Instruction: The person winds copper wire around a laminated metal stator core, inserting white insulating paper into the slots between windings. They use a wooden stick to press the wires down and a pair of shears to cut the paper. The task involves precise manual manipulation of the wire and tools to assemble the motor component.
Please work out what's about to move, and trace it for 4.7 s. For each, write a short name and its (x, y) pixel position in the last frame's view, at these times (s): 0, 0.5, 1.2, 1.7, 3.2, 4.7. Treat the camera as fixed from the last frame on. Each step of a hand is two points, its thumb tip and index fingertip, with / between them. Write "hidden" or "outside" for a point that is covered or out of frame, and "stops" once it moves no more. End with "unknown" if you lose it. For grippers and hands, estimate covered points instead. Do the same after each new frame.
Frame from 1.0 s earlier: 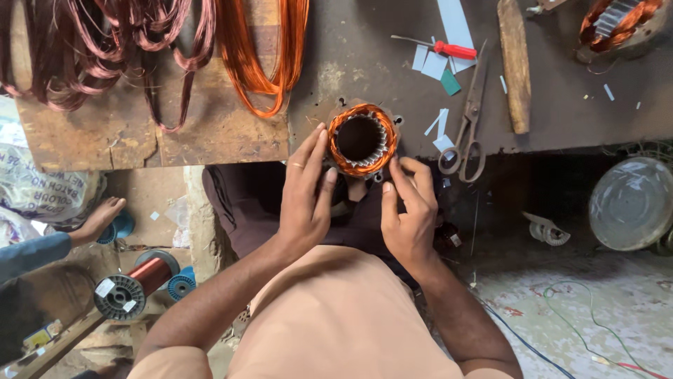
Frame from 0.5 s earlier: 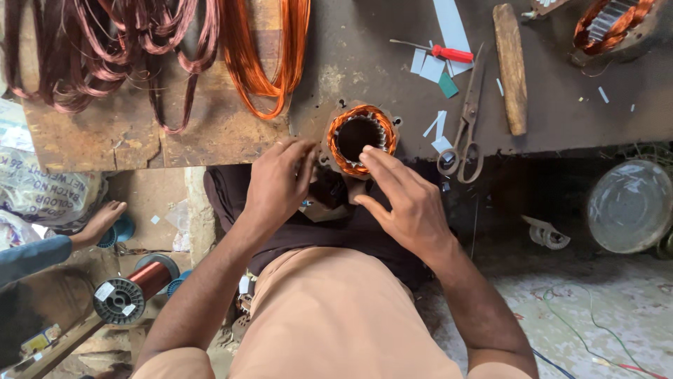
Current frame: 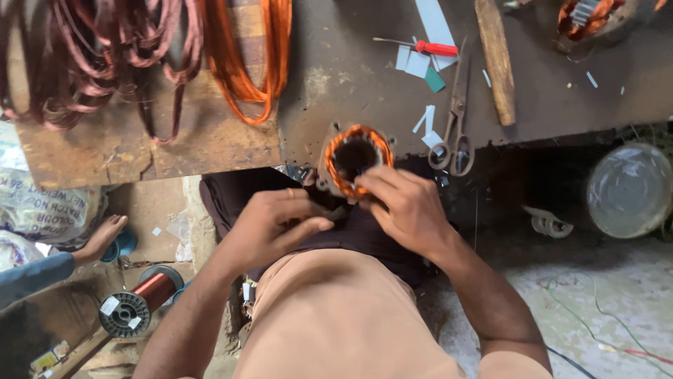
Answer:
stator with full copper windings: (357, 160) (465, 195) (407, 205) hidden hidden hidden
left hand: (327, 224)/(318, 217) (403, 147)/(398, 117) (423, 156)/(432, 113) (428, 149)/(436, 110) (451, 137)/(454, 108) (424, 194)/(426, 160)
right hand: (366, 204)/(362, 180) (460, 222)/(471, 201) (386, 200)/(388, 199) (400, 193)/(400, 193) (428, 167)/(427, 169) (431, 146)/(429, 144)

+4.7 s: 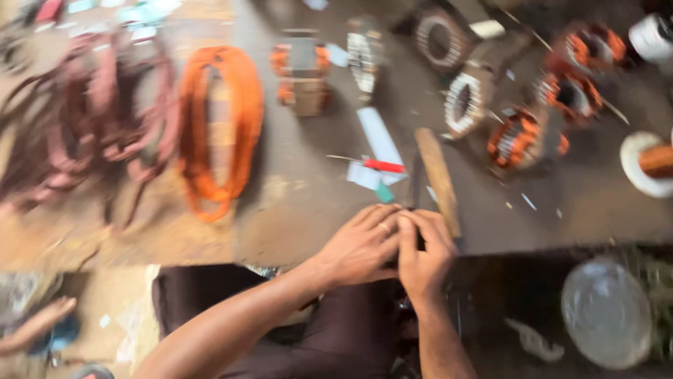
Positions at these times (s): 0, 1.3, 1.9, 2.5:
stator with partial copper coils: (302, 73) (302, 73) (285, 54) (230, 84)
left hand: (399, 274)/(408, 228) (293, 226)/(292, 225) (242, 212)/(235, 209) (276, 185)/(273, 188)
right hand: (407, 219)/(407, 212) outside (312, 38)/outside (250, 88)/(262, 47)

